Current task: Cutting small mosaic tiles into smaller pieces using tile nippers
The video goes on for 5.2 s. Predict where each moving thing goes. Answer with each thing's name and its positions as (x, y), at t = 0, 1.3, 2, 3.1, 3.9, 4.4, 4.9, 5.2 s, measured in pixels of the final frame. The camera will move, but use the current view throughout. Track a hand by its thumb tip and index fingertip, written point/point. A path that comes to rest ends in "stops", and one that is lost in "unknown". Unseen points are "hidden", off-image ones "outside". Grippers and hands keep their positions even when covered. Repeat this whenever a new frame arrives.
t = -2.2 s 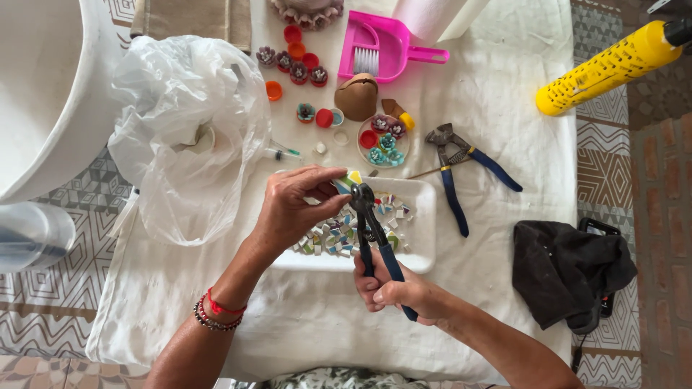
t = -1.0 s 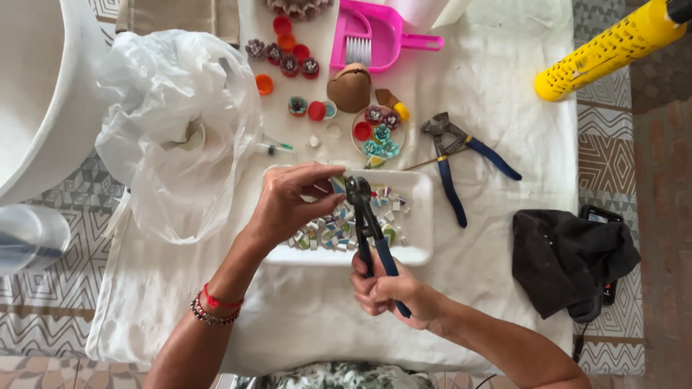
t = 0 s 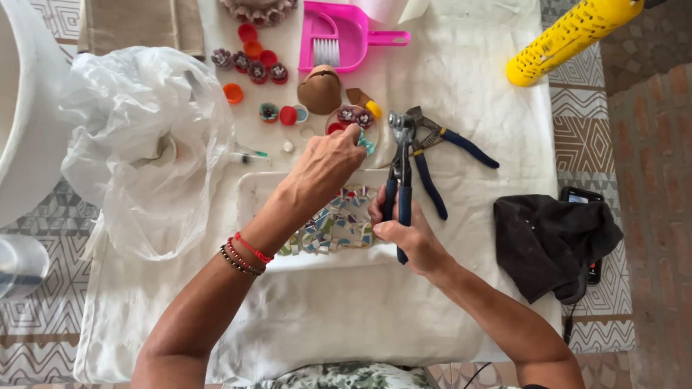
wheeled tile nippers with blue handles: (401, 171) (395, 174) (356, 214) (344, 225) stops
green, white and blue tile piece: hidden hidden (301, 172) (306, 180) (312, 182) stops
left hand: (340, 159)/(352, 160) (320, 223)/(322, 225) (302, 179)/(300, 160) (310, 190)/(294, 182) (317, 194)/(304, 186) (315, 196)/(311, 167) (316, 195)/(312, 173) (316, 195)/(312, 174)
right hand: (375, 227)/(378, 201) (370, 233)/(369, 204) (354, 283)/(341, 252) (350, 289)/(332, 264) (359, 288)/(337, 264) stops

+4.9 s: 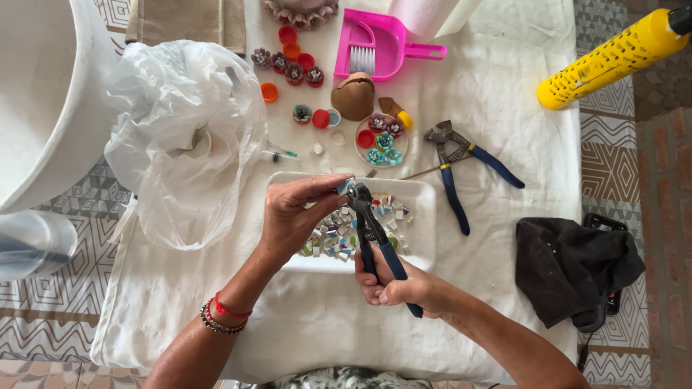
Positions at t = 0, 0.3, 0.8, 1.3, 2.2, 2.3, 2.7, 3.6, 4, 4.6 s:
left hand: (346, 201)/(346, 179) (346, 201)/(345, 180) (346, 201)/(346, 183) (346, 205)/(349, 184) (327, 199)/(337, 191) (328, 194)/(336, 187) (331, 191)/(327, 160) (345, 202)/(341, 177) (343, 199)/(337, 177) (343, 195)/(335, 175)
right hand: (382, 304)/(356, 272) (381, 300)/(359, 272) (372, 297)/(374, 278) (380, 303)/(373, 281) (395, 309)/(372, 289) (395, 307)/(366, 285) (388, 303)/(354, 272) (383, 305)/(353, 273) stops

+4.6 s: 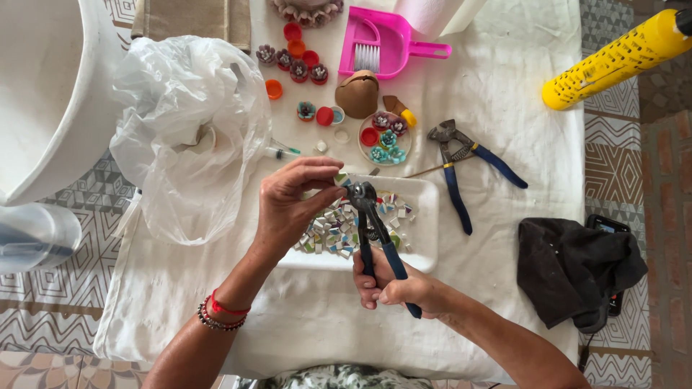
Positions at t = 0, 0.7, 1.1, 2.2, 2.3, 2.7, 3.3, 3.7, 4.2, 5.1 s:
left hand: (346, 192)/(337, 172) (349, 200)/(344, 182) (346, 198)/(342, 183) (350, 203)/(351, 184) (351, 203)/(350, 183) (350, 202)/(351, 185) (349, 201)/(349, 182) (349, 201)/(348, 182) (349, 201)/(350, 183) (334, 181)/(348, 164)
right hand: (383, 304)/(354, 271) (382, 307)/(354, 274) (381, 303)/(358, 274) (375, 293)/(355, 274) (376, 293)/(357, 275) (382, 298)/(363, 279) (384, 302)/(359, 280) (387, 301)/(362, 280) (378, 299)/(370, 281) (388, 302)/(373, 288)

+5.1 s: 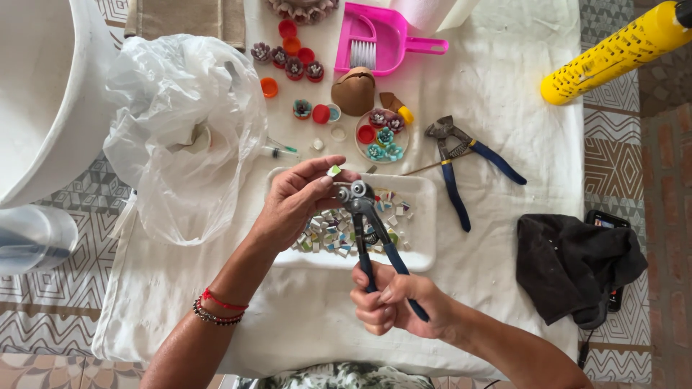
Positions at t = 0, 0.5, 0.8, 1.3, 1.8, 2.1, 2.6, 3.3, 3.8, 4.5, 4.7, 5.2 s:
wheeled tile nippers with blue handles: (372, 233) (410, 213) (404, 216) (392, 219) (384, 220) (378, 227) (370, 234) (366, 231) (372, 232) stops
green, white and blue tile piece: (334, 171) (333, 174) (335, 182) (347, 184) (344, 181) (346, 182) (344, 185) (341, 190) (347, 191) stops
left hand: (330, 180)/(344, 162) (328, 179)/(342, 168) (332, 186)/(344, 173) (342, 191)/(347, 179) (344, 193)/(344, 178) (344, 193)/(343, 178) (339, 191)/(344, 184) (341, 194)/(345, 189) (345, 203)/(346, 188) (345, 204)/(347, 193) stops
right hand: (385, 301)/(370, 287) (418, 277)/(387, 260) (400, 281)/(380, 261) (388, 284)/(373, 263) (382, 287)/(366, 265) (378, 295)/(360, 272) (379, 304)/(351, 273) (380, 299)/(363, 278) (383, 302)/(368, 280) (381, 306)/(370, 282) stops

